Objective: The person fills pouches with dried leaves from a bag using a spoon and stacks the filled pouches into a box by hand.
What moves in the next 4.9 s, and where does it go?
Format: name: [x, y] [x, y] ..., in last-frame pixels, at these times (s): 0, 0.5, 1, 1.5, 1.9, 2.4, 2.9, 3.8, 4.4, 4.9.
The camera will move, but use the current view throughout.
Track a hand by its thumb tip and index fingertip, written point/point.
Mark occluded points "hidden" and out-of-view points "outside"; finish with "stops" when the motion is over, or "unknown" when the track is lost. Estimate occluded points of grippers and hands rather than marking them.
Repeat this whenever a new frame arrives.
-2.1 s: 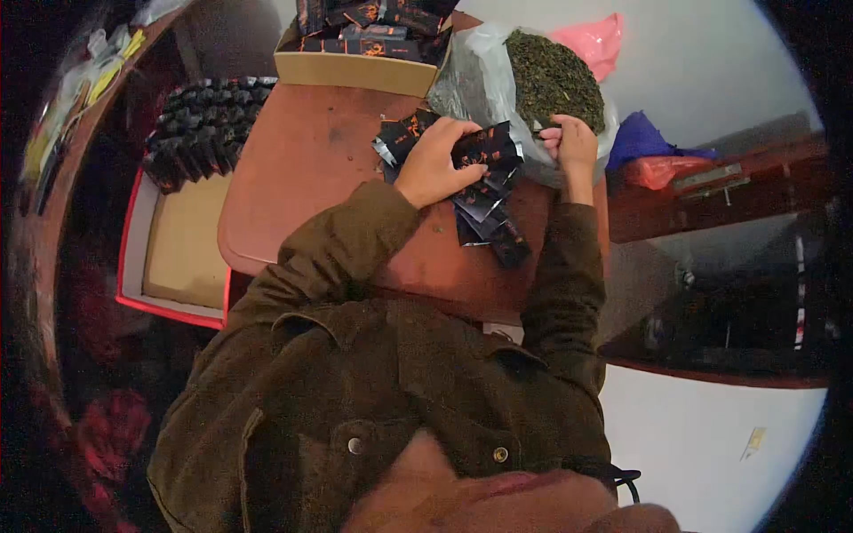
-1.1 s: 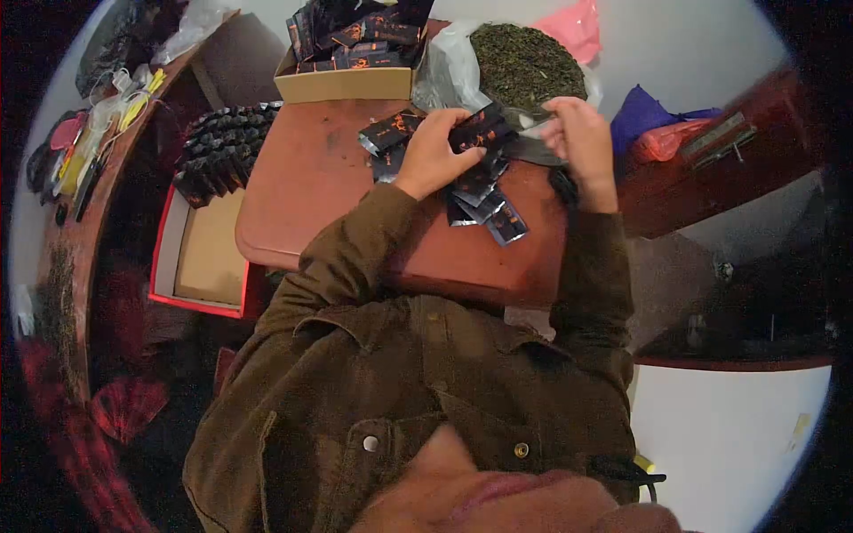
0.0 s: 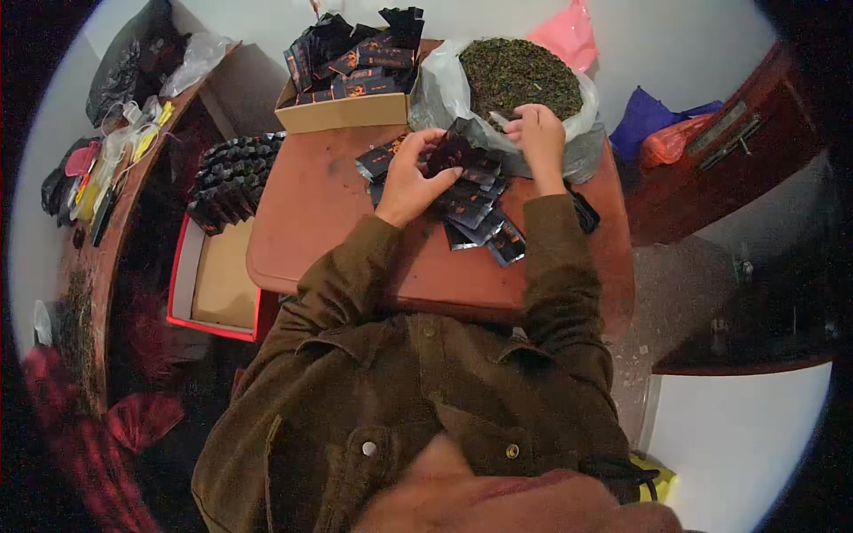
metal spoon: [501, 121] [505, 118] [508, 112] [507, 120] [489, 129] [531, 145] [541, 146] [524, 157] stops
black foil pouch with orange print: [452, 149] [453, 149] [452, 146] [457, 145] [455, 143] [369, 156] [219, 221] [248, 208] hidden hidden
left hand: [457, 172]/[445, 134] [457, 172]/[446, 135] [457, 168]/[442, 136] [459, 167]/[442, 137] [457, 168]/[441, 139] [384, 179]/[360, 138] [230, 226]/[212, 219] [260, 214]/[237, 208] [289, 280]/[302, 239] [519, 365]/[555, 370]
right hand: [527, 109]/[517, 113] [526, 103]/[518, 105] [539, 105]/[526, 104] [542, 105]/[528, 105] [520, 135]/[510, 126] [568, 144]/[558, 154] [565, 154]/[568, 175] [546, 156]/[553, 168] [555, 160]/[553, 149] [558, 162]/[552, 150]

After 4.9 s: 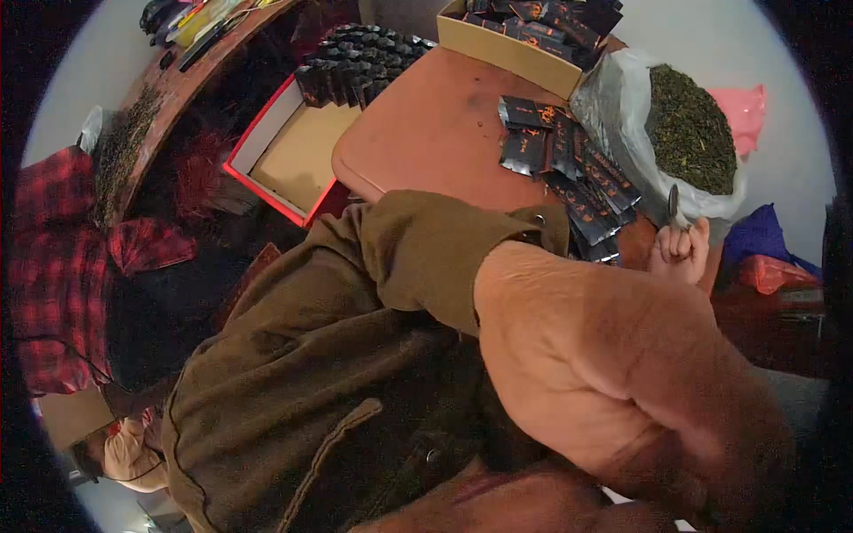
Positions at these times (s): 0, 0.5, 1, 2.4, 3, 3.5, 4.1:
metal spoon: [673, 207] [673, 203] [675, 205] [674, 195] [667, 192] [666, 206] [656, 191]
black foil pouch with orange print: hidden hidden hidden [496, 50] [505, 94] [484, 95] [575, 155]
left hand: [672, 479]/[691, 496] [648, 518]/[705, 525] [643, 455]/[654, 464] [520, 77]/[503, 13] [514, 119]/[522, 42] [500, 127]/[480, 79] [573, 182]/[584, 133]
right hand: [697, 232]/[698, 218] [697, 230]/[700, 216] [699, 230]/[700, 215] [699, 228]/[696, 212] [694, 224]/[691, 210] [690, 223]/[688, 208] [685, 213]/[676, 194]

